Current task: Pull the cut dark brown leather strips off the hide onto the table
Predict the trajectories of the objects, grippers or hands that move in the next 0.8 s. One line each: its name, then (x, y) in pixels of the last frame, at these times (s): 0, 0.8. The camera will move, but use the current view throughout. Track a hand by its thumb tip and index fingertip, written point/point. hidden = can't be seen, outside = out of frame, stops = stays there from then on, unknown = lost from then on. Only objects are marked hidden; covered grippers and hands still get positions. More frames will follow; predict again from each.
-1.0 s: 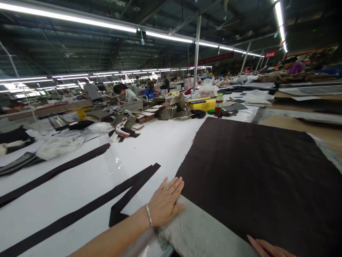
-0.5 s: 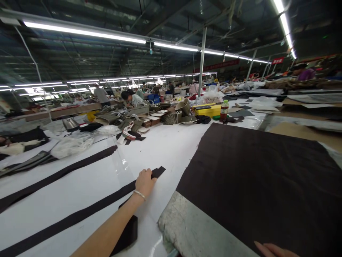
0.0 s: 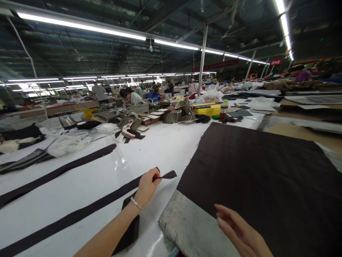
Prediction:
short dark brown leather strip: (130, 211) (151, 205)
left hand: (159, 179)/(159, 180) (165, 200)/(161, 202)
right hand: (220, 219)/(214, 207) (173, 193)/(173, 198)

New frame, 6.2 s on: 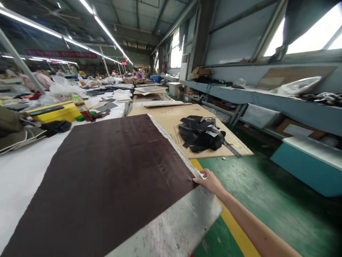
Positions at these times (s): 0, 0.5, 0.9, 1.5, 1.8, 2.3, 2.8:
large dark brown leather sheet: (107, 175) (114, 174) (120, 173) stops

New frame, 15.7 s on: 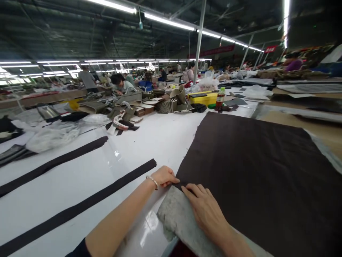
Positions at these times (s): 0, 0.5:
left hand: (183, 181)/(173, 180) (184, 203)/(189, 186)

